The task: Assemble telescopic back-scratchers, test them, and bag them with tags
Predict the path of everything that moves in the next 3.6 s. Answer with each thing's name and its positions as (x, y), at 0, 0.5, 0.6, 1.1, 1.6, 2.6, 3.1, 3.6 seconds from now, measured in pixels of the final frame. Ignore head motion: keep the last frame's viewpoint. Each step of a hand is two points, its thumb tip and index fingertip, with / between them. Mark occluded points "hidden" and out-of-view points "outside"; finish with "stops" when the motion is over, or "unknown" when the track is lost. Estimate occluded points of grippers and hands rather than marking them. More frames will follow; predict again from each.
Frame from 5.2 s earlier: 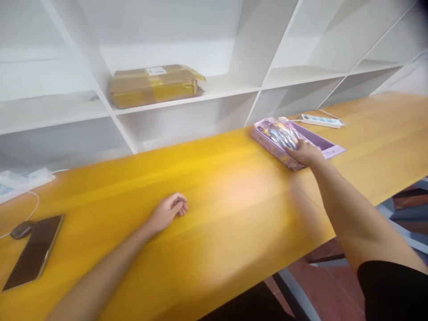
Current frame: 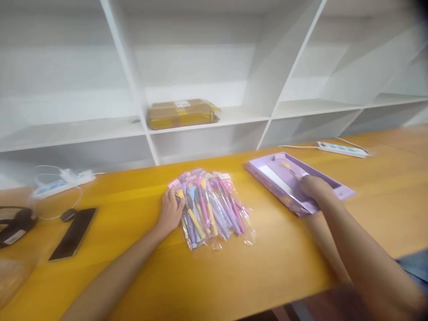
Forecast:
bunch of bagged colorful back-scratchers: (206, 208) (206, 208) (206, 208) (206, 208) (212, 203) (222, 190) (155, 194) (129, 196)
bagged yellow back-scratcher: (296, 175) (255, 168) (253, 167) (233, 201) (234, 200) (241, 183) (172, 188) (146, 195)
left hand: (183, 197)/(176, 185) (182, 197)/(177, 186) (182, 197)/(176, 185) (183, 204)/(174, 190) (204, 241)/(199, 206) (224, 216)/(219, 197) (146, 204)/(144, 197) (113, 206)/(115, 199)

